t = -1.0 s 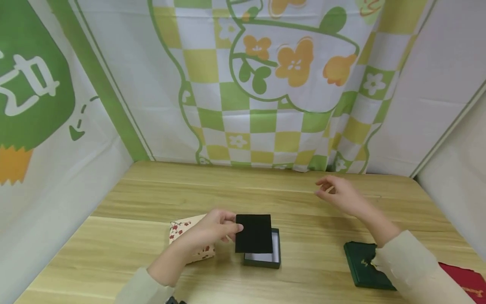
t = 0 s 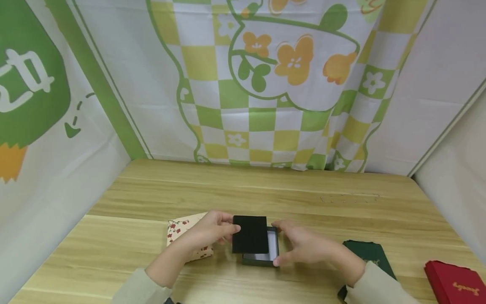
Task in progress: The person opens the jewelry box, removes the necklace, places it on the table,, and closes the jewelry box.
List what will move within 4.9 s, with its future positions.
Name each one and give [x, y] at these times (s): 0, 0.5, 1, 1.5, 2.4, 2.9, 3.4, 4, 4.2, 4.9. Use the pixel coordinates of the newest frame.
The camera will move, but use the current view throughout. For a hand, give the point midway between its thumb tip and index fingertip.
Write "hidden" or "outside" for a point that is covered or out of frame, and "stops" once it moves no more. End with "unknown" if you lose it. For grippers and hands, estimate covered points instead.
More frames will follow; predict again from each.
black foam insert: [250, 235] [250, 236] [249, 230] [252, 226] [254, 229] [257, 229] [265, 220] stops
green jewelry box base: [262, 250] [261, 250] [263, 239] [262, 233] [254, 235] [257, 233] [265, 224] stops
left hand: [228, 228] [228, 229] [231, 223] [234, 220] [235, 222] [241, 222] [243, 207] [245, 224] [247, 229] [249, 211]
right hand: [266, 237] [263, 243] [264, 232] [264, 228] [257, 230] [261, 228] [269, 220] stops

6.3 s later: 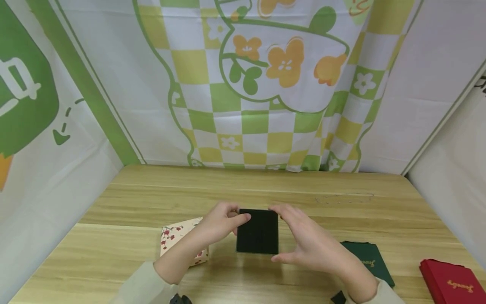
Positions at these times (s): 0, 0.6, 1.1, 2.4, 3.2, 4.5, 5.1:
black foam insert: [257, 231] [266, 224] [266, 224] [265, 223] [262, 216] stops
green jewelry box base: [257, 234] [266, 227] [267, 228] [265, 226] [262, 221] stops
left hand: [239, 217] [243, 224] [245, 223] [249, 223] [246, 218] stops
right hand: [263, 229] [270, 224] [271, 224] [273, 221] [309, 213] [341, 254] [344, 258]

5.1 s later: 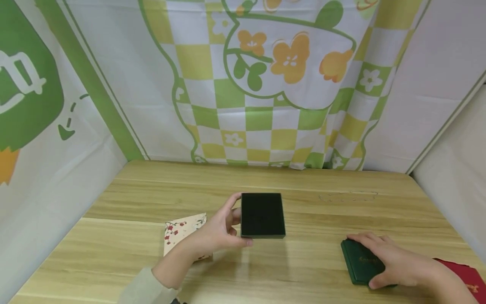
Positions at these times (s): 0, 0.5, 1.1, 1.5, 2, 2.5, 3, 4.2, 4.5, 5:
green jewelry box base: [263, 219] [261, 218] [263, 218] [262, 217] [267, 219] [267, 219] [271, 221] [273, 238] stops
green jewelry box lid with gold lettering: [366, 262] [363, 257] [353, 244] [345, 238] [333, 222] [322, 209] [308, 208] [280, 216] [277, 216] [275, 216]
left hand: [246, 217] [244, 215] [243, 211] [243, 211] [248, 213] [248, 212] [253, 214] [259, 217] stops
right hand: [348, 257] [345, 254] [336, 246] [329, 239] [319, 223] [312, 210] [297, 207] [268, 216] stops

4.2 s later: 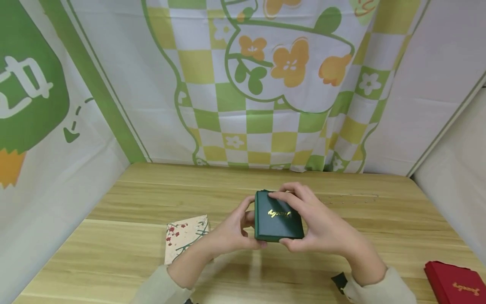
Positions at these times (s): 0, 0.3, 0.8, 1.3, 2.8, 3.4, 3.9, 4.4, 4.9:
green jewelry box lid with gold lettering: [278, 215] [277, 215] [275, 216] [276, 217] [274, 194] [285, 183] [288, 184] stops
left hand: [260, 218] [259, 218] [258, 218] [258, 218] [253, 188] [264, 179] [270, 183] [272, 185] [267, 180]
right hand: [268, 217] [267, 217] [265, 219] [265, 220] [283, 185] [290, 178] [290, 182] [293, 183] [299, 174]

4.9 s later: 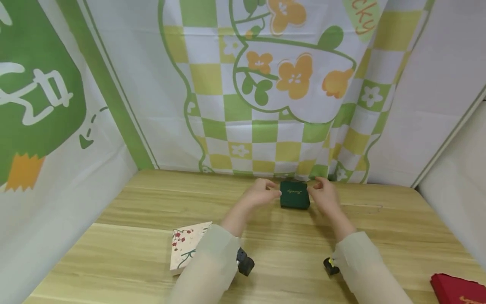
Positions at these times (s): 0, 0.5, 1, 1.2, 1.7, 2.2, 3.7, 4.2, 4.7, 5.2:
cream floral box lid: [190, 245] [190, 245] [190, 245] [190, 245] [190, 245] [194, 246] [221, 226] [243, 221] [268, 216] [286, 216]
cream box base with black lining: [193, 268] [193, 268] [193, 268] [193, 268] [193, 268] [196, 267] [222, 247] [244, 243] [268, 238] [286, 237]
left hand: [271, 187] [220, 195] [179, 207] [176, 212] [170, 227] [173, 232] [199, 218] [221, 211] [244, 207] [260, 205]
right hand: [303, 182] [286, 185] [248, 200] [232, 208] [211, 226] [204, 236] [232, 220] [254, 216] [279, 213] [297, 212]

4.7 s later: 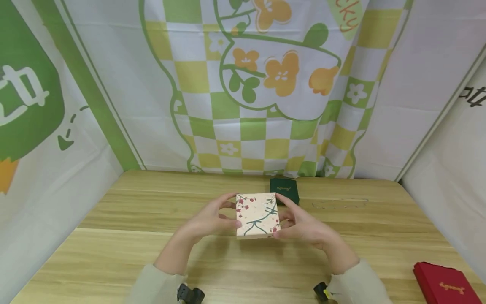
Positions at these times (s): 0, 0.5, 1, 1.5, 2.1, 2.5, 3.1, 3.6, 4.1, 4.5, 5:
cream floral box lid: [257, 215] [275, 213] [284, 215] [289, 210] [286, 211] [284, 210] [284, 216] [285, 213] [283, 210] [290, 199] [292, 213]
cream box base with black lining: [257, 236] [275, 235] [284, 238] [288, 234] [285, 236] [283, 235] [281, 242] [280, 242] [279, 241] [274, 226] [268, 225]
left hand: [233, 206] [250, 204] [258, 205] [259, 208] [259, 210] [257, 209] [255, 214] [257, 215] [258, 215] [252, 212] [251, 215]
right hand: [268, 211] [286, 209] [293, 210] [298, 208] [293, 209] [289, 209] [286, 215] [288, 212] [286, 209] [292, 200] [290, 212]

